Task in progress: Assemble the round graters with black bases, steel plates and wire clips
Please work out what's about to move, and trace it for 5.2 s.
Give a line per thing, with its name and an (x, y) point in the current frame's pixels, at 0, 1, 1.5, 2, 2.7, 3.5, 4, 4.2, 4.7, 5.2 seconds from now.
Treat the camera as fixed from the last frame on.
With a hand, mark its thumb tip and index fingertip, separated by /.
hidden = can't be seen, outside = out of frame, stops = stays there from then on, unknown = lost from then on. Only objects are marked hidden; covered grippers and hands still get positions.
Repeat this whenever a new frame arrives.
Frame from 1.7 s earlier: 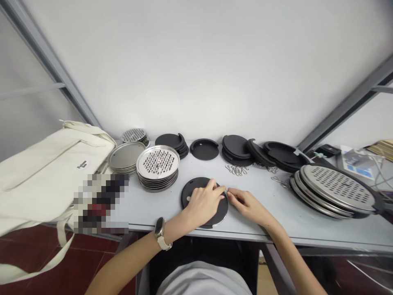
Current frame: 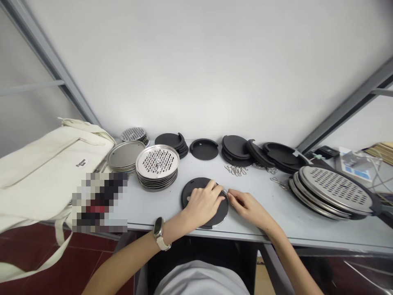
left hand: (224, 198)/(223, 190) (222, 197)/(225, 190) (222, 197)/(233, 181) (222, 197)/(236, 183) (222, 197)/(236, 183) (222, 195)/(219, 190) (222, 195)/(224, 188) (223, 195)/(226, 188) (224, 197)/(227, 190) (225, 198)/(227, 192)
right hand: (228, 195)/(236, 205) (228, 194)/(228, 205) (229, 195)/(227, 204) (228, 195)/(226, 203) (229, 196)/(229, 204) (226, 193)/(233, 204) (227, 194)/(231, 204) (227, 195)/(231, 204) (230, 196)/(232, 205) (231, 197)/(237, 206)

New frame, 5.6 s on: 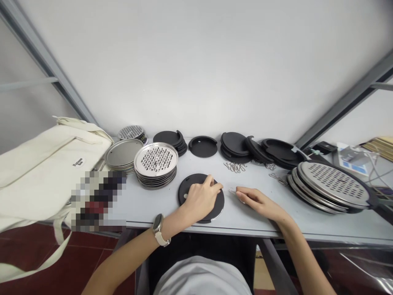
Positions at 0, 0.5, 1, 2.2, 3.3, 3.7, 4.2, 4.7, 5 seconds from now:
small steel wire clip: (233, 193) (232, 187) (220, 186) (222, 188) (223, 189) (224, 189) (224, 190) (229, 187) (223, 186)
left hand: (220, 191)/(222, 188) (220, 190)/(215, 185) (219, 190)/(216, 184) (219, 190)/(221, 183) (220, 191)/(220, 184) (220, 192)/(226, 176) (220, 192)/(227, 178) (216, 189)/(220, 176) (218, 191)/(218, 185)
right hand: (235, 193)/(245, 203) (234, 189)/(238, 198) (222, 185)/(229, 195) (224, 190)/(229, 198) (225, 192)/(232, 202) (226, 192)/(233, 202) (226, 192)/(233, 202) (232, 190)/(243, 199) (227, 189)/(235, 199)

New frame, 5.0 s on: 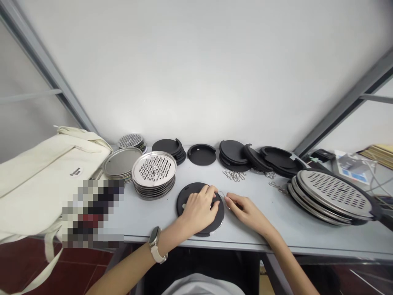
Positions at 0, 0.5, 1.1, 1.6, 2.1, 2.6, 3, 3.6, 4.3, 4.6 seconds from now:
left hand: (217, 201)/(217, 194) (219, 201)/(219, 192) (220, 200)/(226, 194) (220, 200)/(229, 195) (219, 199)/(226, 190) (219, 200)/(227, 197) (221, 201)/(230, 196) (220, 203)/(222, 197) stops

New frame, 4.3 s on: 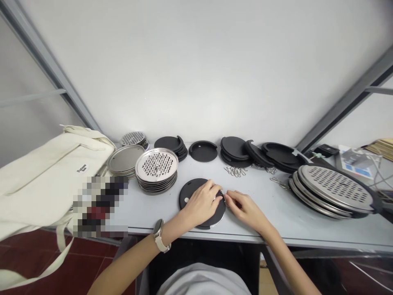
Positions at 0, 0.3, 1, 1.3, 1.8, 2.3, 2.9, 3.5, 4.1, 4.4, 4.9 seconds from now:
left hand: (222, 198)/(224, 191) (222, 197)/(223, 192) (220, 196)/(223, 197) (221, 196)/(222, 198) (220, 196)/(225, 193) (220, 196)/(224, 199) (220, 196)/(224, 199) (220, 196)/(223, 199) (222, 197)/(230, 190) (221, 197)/(230, 190) (221, 197)/(232, 181)

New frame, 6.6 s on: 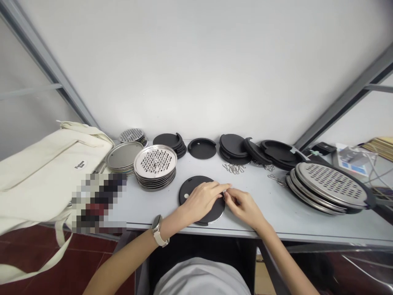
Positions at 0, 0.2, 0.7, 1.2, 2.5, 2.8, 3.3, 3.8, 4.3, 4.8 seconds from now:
left hand: (221, 195)/(233, 186) (221, 195)/(233, 184) (221, 194)/(230, 185) (221, 194)/(227, 188) (221, 194)/(230, 185) (222, 195)/(231, 186) (220, 194)/(225, 187) (222, 195)/(227, 192) (223, 195)/(227, 194) (221, 195)/(224, 185)

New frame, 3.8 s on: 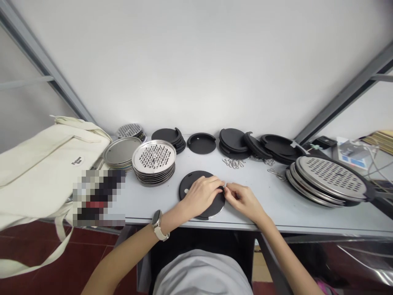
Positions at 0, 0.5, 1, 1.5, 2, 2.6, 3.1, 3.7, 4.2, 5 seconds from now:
left hand: (221, 189)/(226, 186) (222, 190)/(227, 188) (220, 189)/(223, 179) (221, 189)/(229, 184) (222, 191)/(228, 189) (221, 190)/(227, 184) (222, 190)/(227, 185) (222, 189)/(228, 186) (221, 189)/(229, 178) (221, 189)/(229, 180)
right hand: (225, 190)/(234, 200) (227, 191)/(236, 200) (225, 189)/(233, 197) (225, 190)/(234, 200) (233, 186)/(242, 196) (226, 193)/(236, 202) (225, 191)/(231, 199) stops

